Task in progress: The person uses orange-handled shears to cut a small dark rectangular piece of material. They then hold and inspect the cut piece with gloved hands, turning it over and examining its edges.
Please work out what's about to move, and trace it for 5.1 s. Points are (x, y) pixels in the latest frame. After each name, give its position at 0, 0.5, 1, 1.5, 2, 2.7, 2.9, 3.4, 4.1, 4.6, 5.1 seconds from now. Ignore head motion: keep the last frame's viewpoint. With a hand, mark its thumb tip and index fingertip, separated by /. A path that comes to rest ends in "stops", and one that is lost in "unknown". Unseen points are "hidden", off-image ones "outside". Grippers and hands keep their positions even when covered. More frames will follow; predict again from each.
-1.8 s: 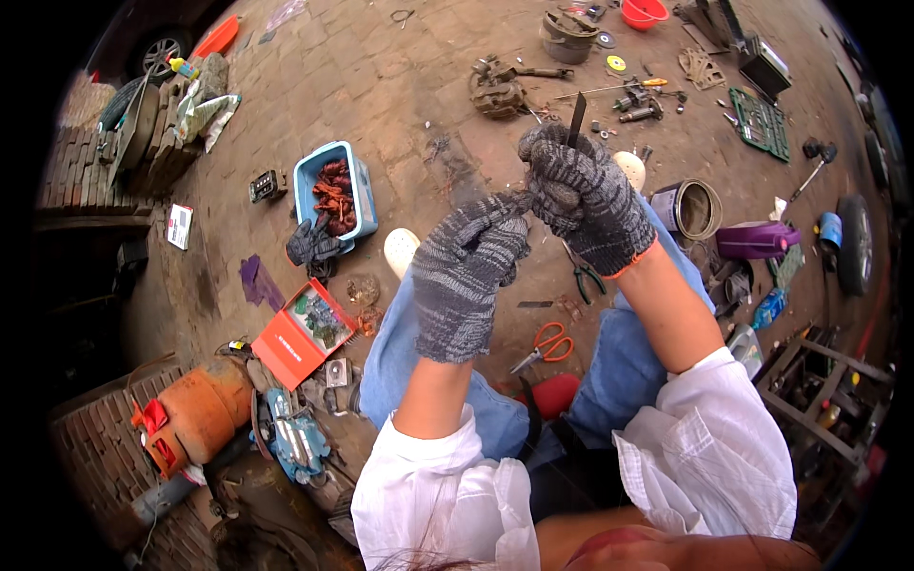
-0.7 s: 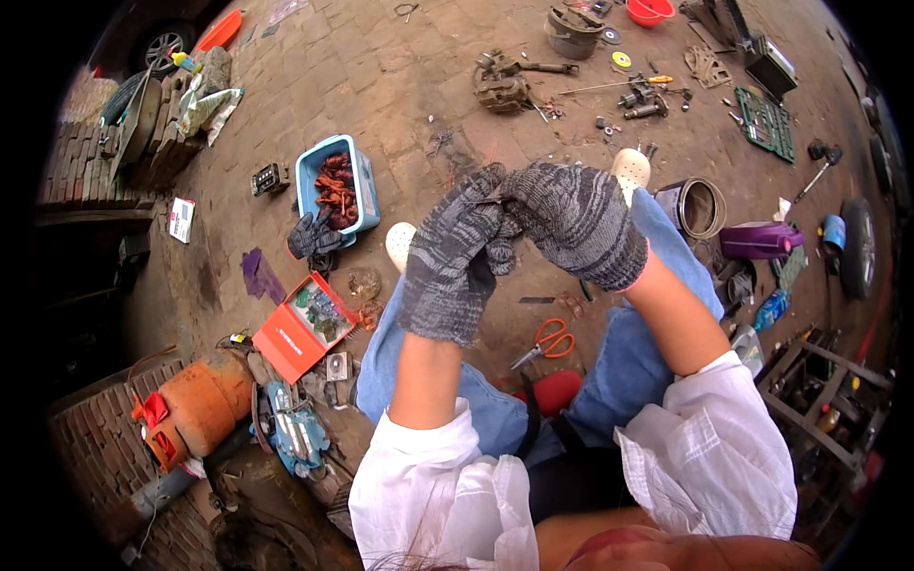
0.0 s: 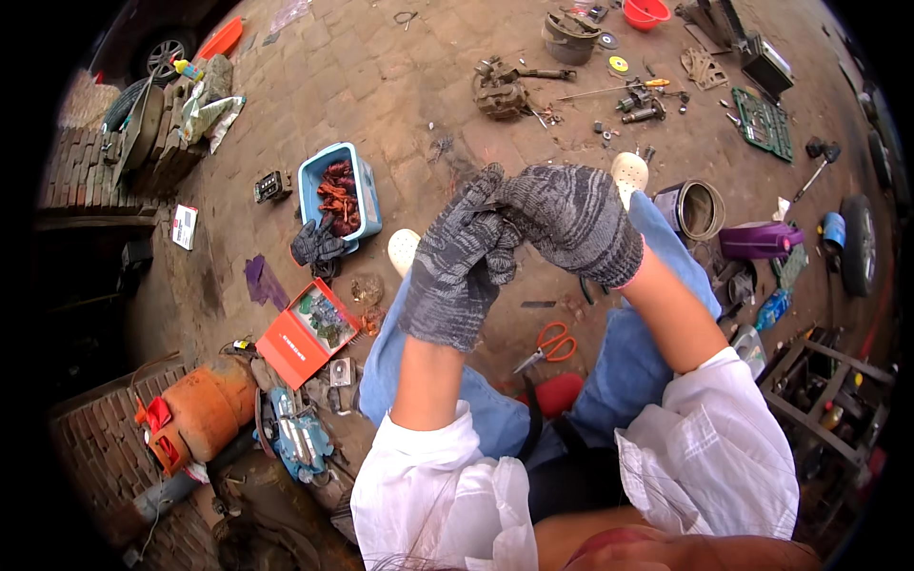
dark flat rectangular blade: hidden (562, 132) (562, 136) hidden hidden hidden hidden hidden (535, 137) (540, 149) (534, 151)
left hand: (492, 225)/(494, 180) (513, 234)/(524, 202) (516, 233)/(520, 210) (495, 218)/(493, 192) (489, 218)/(483, 190) (466, 217)/(487, 192) (461, 213)/(479, 187) (461, 218)/(480, 184) (461, 220)/(491, 188) (486, 220)/(499, 200) (465, 216)/(487, 194)
right hand: (521, 202)/(513, 180) (528, 162)/(523, 165) (529, 167)/(528, 172) (529, 207)/(512, 186) (531, 178)/(528, 161) (516, 217)/(500, 195) (508, 210)/(490, 184) (505, 204)/(502, 189) (520, 154)/(520, 144) (518, 168)/(518, 150) (523, 187)/(521, 176)

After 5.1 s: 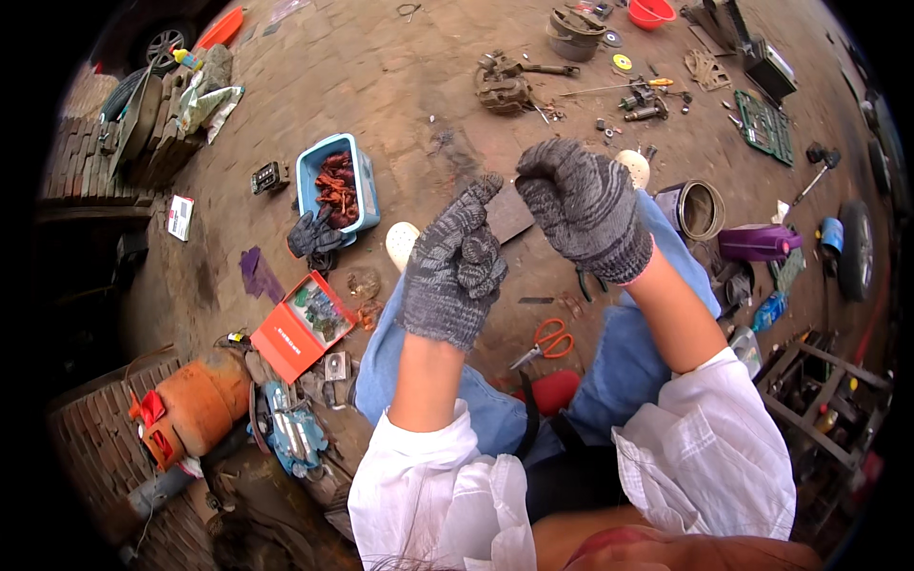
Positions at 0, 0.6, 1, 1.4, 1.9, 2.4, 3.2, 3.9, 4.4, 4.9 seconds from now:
dark flat rectangular blade: (544, 145) (537, 148) (582, 120) (564, 123) (570, 118) (571, 102) (579, 88) hidden hidden (517, 136)
thin copper wire: hidden hidden (533, 177) (520, 174) (530, 149) (524, 125) (530, 121) hidden hidden hidden
left hand: (472, 209)/(494, 187) (482, 213)/(497, 188) (508, 217)/(516, 211) (511, 198)/(499, 170) (481, 198)/(462, 176) (533, 329)/(539, 294) (570, 320)/(558, 297) (474, 167)/(477, 143) (498, 214)/(502, 185) (498, 239)/(499, 204)
right hand: (532, 181)/(530, 170) (519, 166)/(516, 147) (555, 135)/(554, 134) (541, 148)/(541, 160) (536, 144)/(542, 158) (551, 107)/(550, 121) (558, 106)/(555, 117) (530, 190)/(536, 176) (542, 189)/(533, 170) (539, 168)/(533, 150)

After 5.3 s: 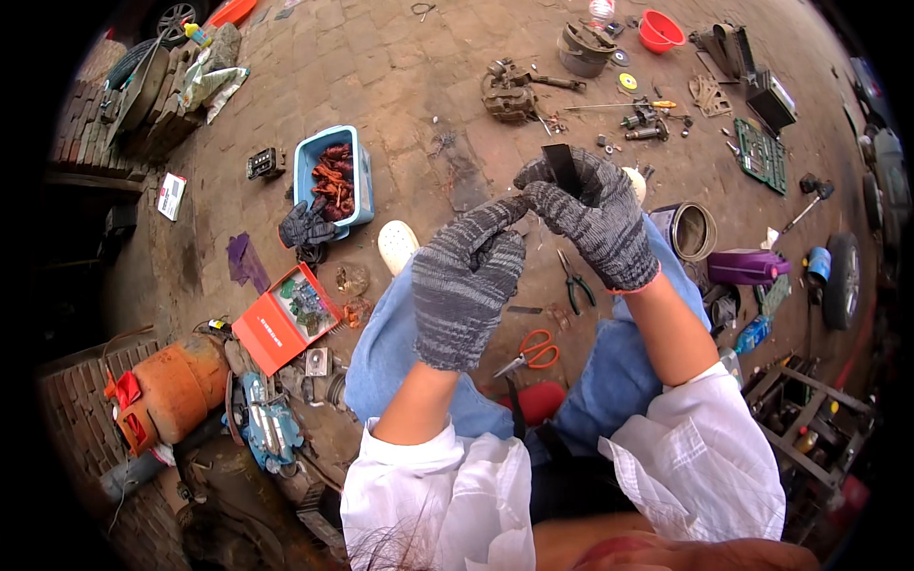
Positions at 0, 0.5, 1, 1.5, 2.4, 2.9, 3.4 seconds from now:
dark flat rectangular blade: (563, 168) (577, 158) (586, 177) (579, 178) (535, 167) (545, 169) (564, 167)
left hand: (510, 246)/(511, 218) (521, 241)/(529, 217) (514, 236)/(522, 235) (518, 252)/(521, 235) (490, 226)/(480, 204) (491, 222)/(484, 191) (502, 235)/(517, 225)
right hand: (530, 197)/(528, 167) (541, 189)/(537, 185) (543, 198)/(540, 184) (540, 199)/(537, 183) (519, 183)/(515, 180) (523, 186)/(520, 173) (535, 197)/(525, 185)

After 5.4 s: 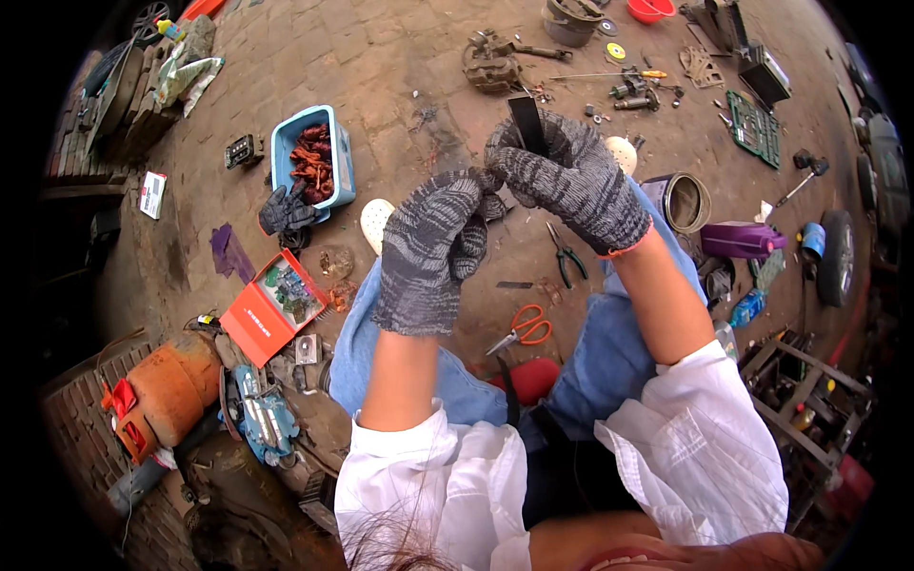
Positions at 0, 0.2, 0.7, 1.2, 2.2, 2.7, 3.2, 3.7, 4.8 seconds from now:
dark flat rectangular blade: (528, 126) (534, 130) hidden hidden (560, 97) (509, 108) (622, 95) (663, 112) (483, 210)
thin copper wire: hidden hidden (473, 174) (487, 167) (516, 153) hidden hidden hidden hidden
left hand: (474, 197)/(480, 191) (475, 205)/(490, 201) (454, 192)/(454, 177) (455, 190)/(447, 181) (500, 209)/(495, 186) (474, 191)/(481, 182) (458, 189)/(451, 187) (463, 212)/(460, 205) (462, 231)/(455, 217)
right hand: (502, 161)/(493, 156) (505, 168)/(493, 160) (500, 179)/(495, 159) (503, 171)/(500, 158) (547, 105)/(541, 106) (499, 144)/(507, 142) (605, 89)/(601, 109) (627, 129)/(623, 126) (484, 217)/(490, 216)

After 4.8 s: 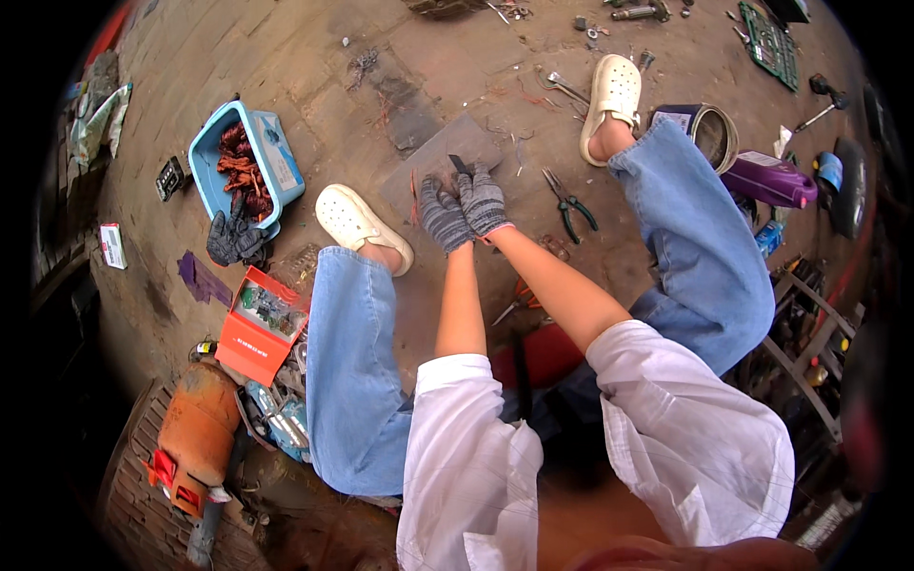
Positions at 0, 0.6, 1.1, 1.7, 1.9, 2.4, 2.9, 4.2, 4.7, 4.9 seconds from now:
dark flat rectangular blade: (460, 166) (469, 193) (575, 220) (599, 234) (572, 229) (561, 234) (545, 185) hidden (641, 259) (620, 273)
green-handled pliers: (568, 204) (568, 204) (566, 203) (612, 222) (601, 237) stops
thin copper wire: hidden hidden hidden hidden hidden hidden hidden (526, 323) (501, 342) (509, 347)
left hand: (439, 197)/(427, 182) (442, 201)/(435, 196) (483, 249)/(481, 243) (505, 254)/(503, 251) (507, 261)/(504, 256) (508, 252)/(498, 251) (535, 216)/(526, 217) (510, 376)/(526, 330) (482, 389)/(465, 379) (482, 376)/(469, 385)
right hand: (462, 176)/(470, 170) (475, 204)/(484, 195) (565, 228)/(576, 224) (588, 235)/(604, 237) (568, 234)/(584, 234) (548, 237)/(558, 239) (532, 199)/(532, 185) (580, 327)/(577, 295) (565, 328)/(539, 291) (555, 321)/(546, 280)

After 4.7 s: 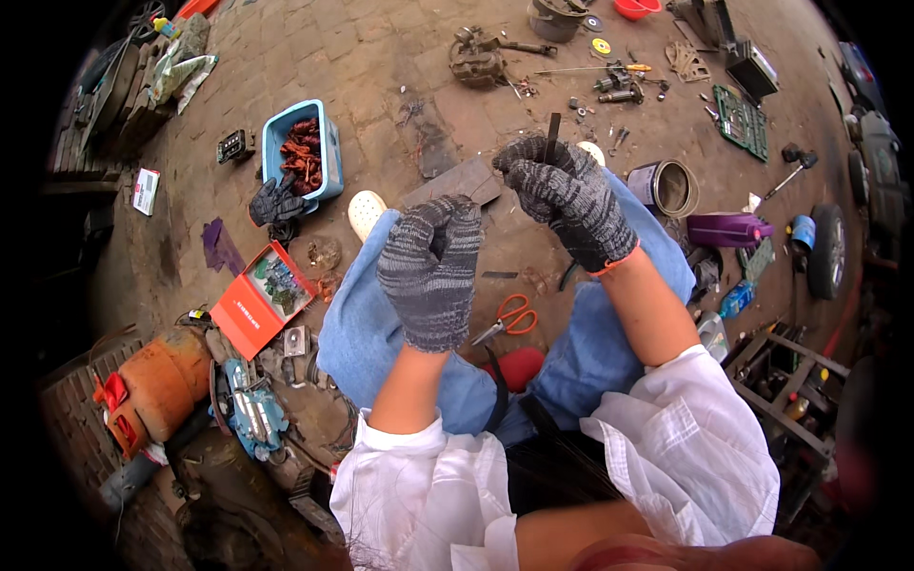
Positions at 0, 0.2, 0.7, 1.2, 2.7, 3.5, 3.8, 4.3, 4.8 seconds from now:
dark flat rectangular blade: (553, 137) (548, 154) (564, 131) (627, 104) hidden (525, 134) (521, 172) (516, 195) (490, 185)
thin copper wire: (484, 181) (488, 192) (500, 179) hidden hidden (470, 163) (471, 192) (456, 205) (441, 199)
left hand: (468, 218)/(459, 209) (469, 217)/(461, 209) (475, 208)/(464, 202) (447, 210)/(440, 210) (488, 287)/(486, 282) (440, 193)/(435, 172) (436, 216)/(436, 200) (403, 203)/(395, 180) (464, 226)/(470, 202)
right hand: (517, 168)/(507, 166) (514, 174)/(511, 164) (531, 175)/(523, 156) (600, 163)/(593, 128) (555, 146)/(543, 128) (523, 176)/(515, 172) (513, 198)/(510, 205) (515, 224)/(512, 222) (482, 210)/(471, 201)

